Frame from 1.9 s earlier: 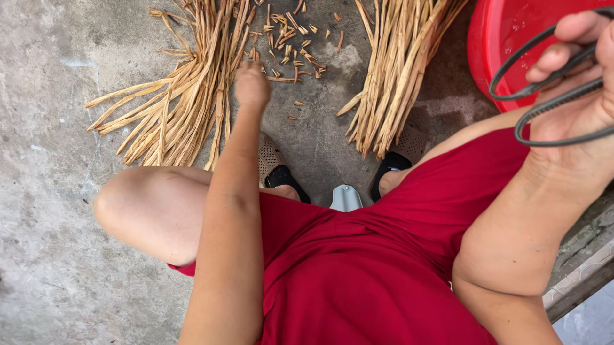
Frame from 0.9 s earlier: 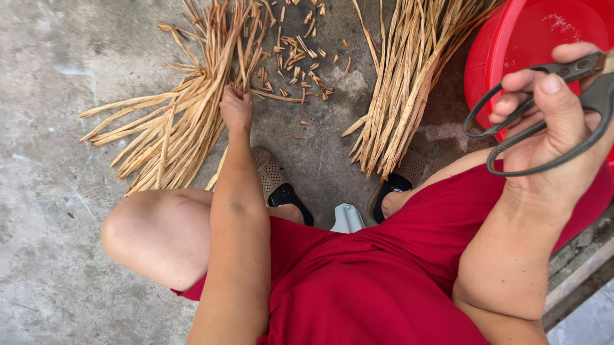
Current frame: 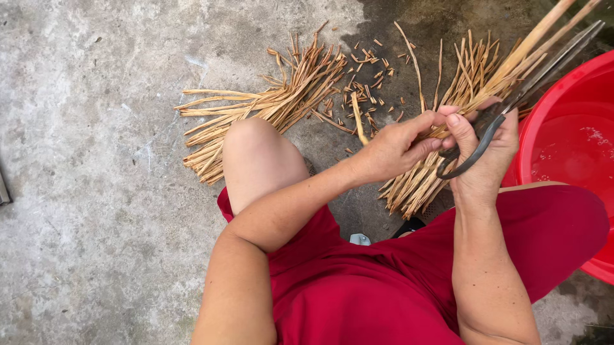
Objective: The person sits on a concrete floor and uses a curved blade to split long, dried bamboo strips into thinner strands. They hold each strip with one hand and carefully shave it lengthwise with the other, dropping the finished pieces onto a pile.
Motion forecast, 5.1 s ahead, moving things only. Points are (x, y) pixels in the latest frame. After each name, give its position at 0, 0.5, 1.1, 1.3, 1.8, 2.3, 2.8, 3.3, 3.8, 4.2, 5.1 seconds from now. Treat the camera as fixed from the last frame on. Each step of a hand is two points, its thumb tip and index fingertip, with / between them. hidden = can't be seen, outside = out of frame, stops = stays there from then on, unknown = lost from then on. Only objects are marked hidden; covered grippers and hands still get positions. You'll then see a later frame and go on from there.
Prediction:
large dark metal scissors: (513, 99) (432, 117) (459, 121) (459, 120) (483, 105) (496, 105) (466, 114) (447, 116) (434, 119) (466, 112) (533, 105)
pair of dried tan stalks: (499, 81) (422, 91) (376, 81) (380, 88) (367, 88) (366, 90) (358, 97) (359, 105) (359, 107) (354, 107) (510, 126)
left hand: (442, 142)/(452, 121) (430, 90)/(448, 80) (391, 78)/(401, 69) (397, 93)/(407, 85) (399, 87)/(409, 83) (399, 85)/(409, 76) (382, 99)/(392, 92) (386, 110)/(396, 102) (387, 111)/(395, 99) (387, 103)/(396, 92) (414, 103)/(414, 128)
right hand: (452, 112)/(476, 104) (396, 141)/(412, 120) (429, 137)/(447, 110) (433, 137)/(446, 113) (450, 127)/(464, 111) (457, 132)/(489, 101) (432, 142)/(463, 102) (421, 149)/(448, 110) (410, 156)/(438, 115) (433, 132)/(452, 110) (461, 116)/(485, 100)

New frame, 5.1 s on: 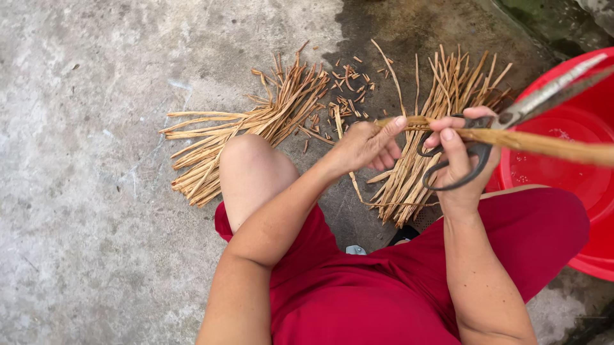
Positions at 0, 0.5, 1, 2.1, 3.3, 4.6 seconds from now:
large dark metal scissors: (508, 117) (364, 194) (413, 168) (411, 146) (478, 124) (430, 124)
pair of dried tan stalks: (489, 136) (350, 129) (346, 115) (373, 147) (399, 171) (382, 156)
left hand: (399, 118)/(400, 140) (342, 49)/(349, 51) (332, 40)/(340, 31) (375, 89)/(379, 74) (414, 145)/(417, 137) (390, 102)/(395, 96)
right hand: (444, 129)/(464, 114) (360, 205)/(351, 187) (399, 171)/(399, 148) (388, 148)/(402, 133) (423, 136)/(457, 121) (402, 152)/(436, 114)

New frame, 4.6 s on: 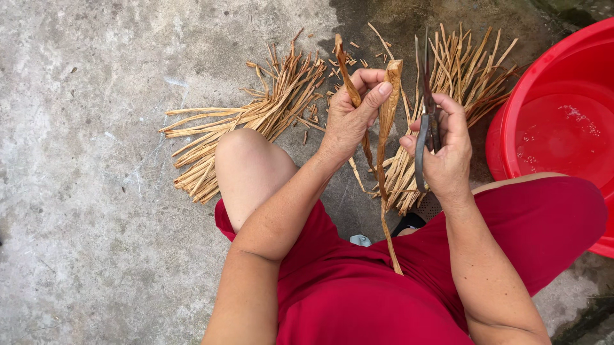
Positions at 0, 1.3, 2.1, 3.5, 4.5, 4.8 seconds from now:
large dark metal scissors: (428, 107) (403, 111) (398, 118) (436, 97) (453, 93) (480, 92)
pair of dried tan stalks: (379, 144) (380, 146) (381, 150) (394, 146) (391, 141) (400, 135)
left hand: (385, 87)/(390, 81) (375, 89)/(379, 88) (376, 90)/(377, 93) (394, 104)/(398, 94) (399, 109)/(415, 105) (410, 112)/(424, 106)
right hand: (400, 138)/(434, 96) (380, 153)/(412, 104) (376, 155)/(407, 111) (409, 123)/(427, 99) (422, 109)/(438, 88) (437, 110)/(466, 87)

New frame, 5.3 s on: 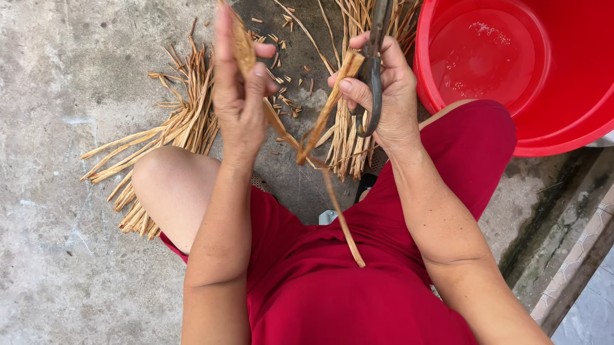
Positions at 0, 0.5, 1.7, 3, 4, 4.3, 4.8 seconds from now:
large dark metal scissors: (374, 50) (355, 54) (312, 90) (521, 91) (486, 79) (457, 72) (440, 64)
single pale dried stalk: (291, 150) (291, 150) (291, 150) (291, 150) (277, 149) (272, 162) (178, 149)
left hand: (271, 66)/(254, 31) (316, 95)/(311, 76) (284, 79)/(280, 74) unknown
right hand: (341, 80)/(356, 44) (328, 84)/(345, 45) (299, 127)/(309, 86) (546, 52)/(514, 69) (505, 47)/(481, 66) (474, 39)/(455, 57) (449, 49)/(435, 56)

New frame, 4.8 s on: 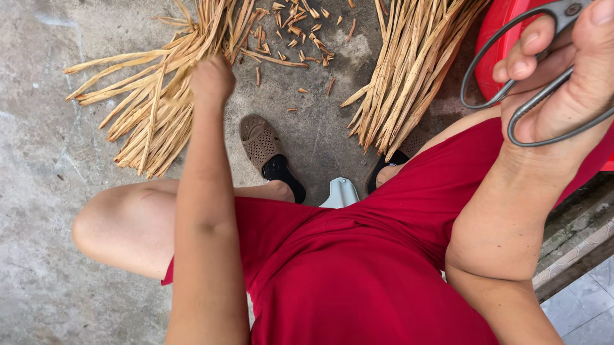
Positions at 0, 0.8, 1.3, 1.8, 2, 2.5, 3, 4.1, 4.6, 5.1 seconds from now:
large dark metal scissors: (556, 53) (588, 25) (512, 21) (440, 31) (439, 37) (407, 50) (406, 44) (465, 57) (322, 132) (379, 96)
single pale dried stalk: (182, 81) (206, 100) hidden hidden hidden hidden hidden hidden hidden hidden
pair of dried tan stalks: hidden (240, 62) outside (302, 27) (304, 22) (293, 10) (325, 32) (439, 73) (307, 81) (294, 93)
left hand: (221, 56)/(215, 67) (234, 74)/(233, 73) outside (300, 35)/(312, 20) (303, 30)/(316, 17) (297, 15)/outside (325, 41)/(336, 8) (352, 18)/(385, 39) outside outside
right hand: (583, 35)/(553, 39) (552, 47)/(538, 40) (466, 53)/(469, 23) (406, 80)/(421, 33) (404, 78)/(416, 39) (386, 100)/(393, 62) (380, 84)/(389, 58) (390, 69)/(422, 41) (320, 142)/(313, 120) (351, 102)/(362, 69)

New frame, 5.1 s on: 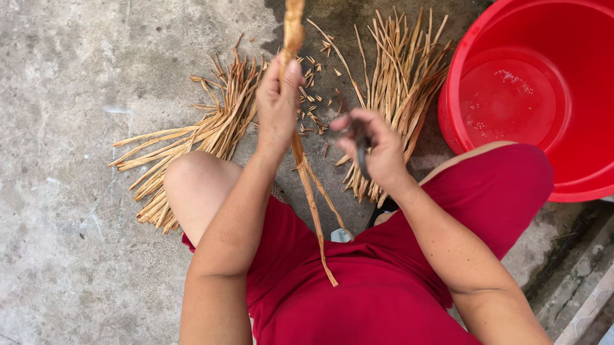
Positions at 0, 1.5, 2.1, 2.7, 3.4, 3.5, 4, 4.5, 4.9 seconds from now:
large dark metal scissors: (359, 136) (356, 115) (351, 114) (348, 111) (387, 91) (391, 90) (391, 93) (354, 108) (349, 114)
pair of dried tan stalks: (296, 139) (337, 143) (338, 146) (333, 148) (348, 144) (353, 140) (357, 127) (331, 110) (328, 127)
left hand: (298, 66)/(302, 47) (323, 86)/(323, 86) (325, 88)/(324, 91) (328, 96)/(327, 100) (353, 115)/(347, 115) (363, 121)/(356, 117) (346, 104)/(349, 97) (325, 88)/(323, 84) (326, 94)/(327, 96)
right hand: (339, 143)/(344, 117) (334, 143)/(352, 106) (328, 143)/(345, 114) (329, 139)/(344, 119) (354, 109)/(373, 88) (358, 105)/(377, 87) (362, 108)/(377, 93) (335, 136)/(354, 104) (333, 140)/(348, 114)

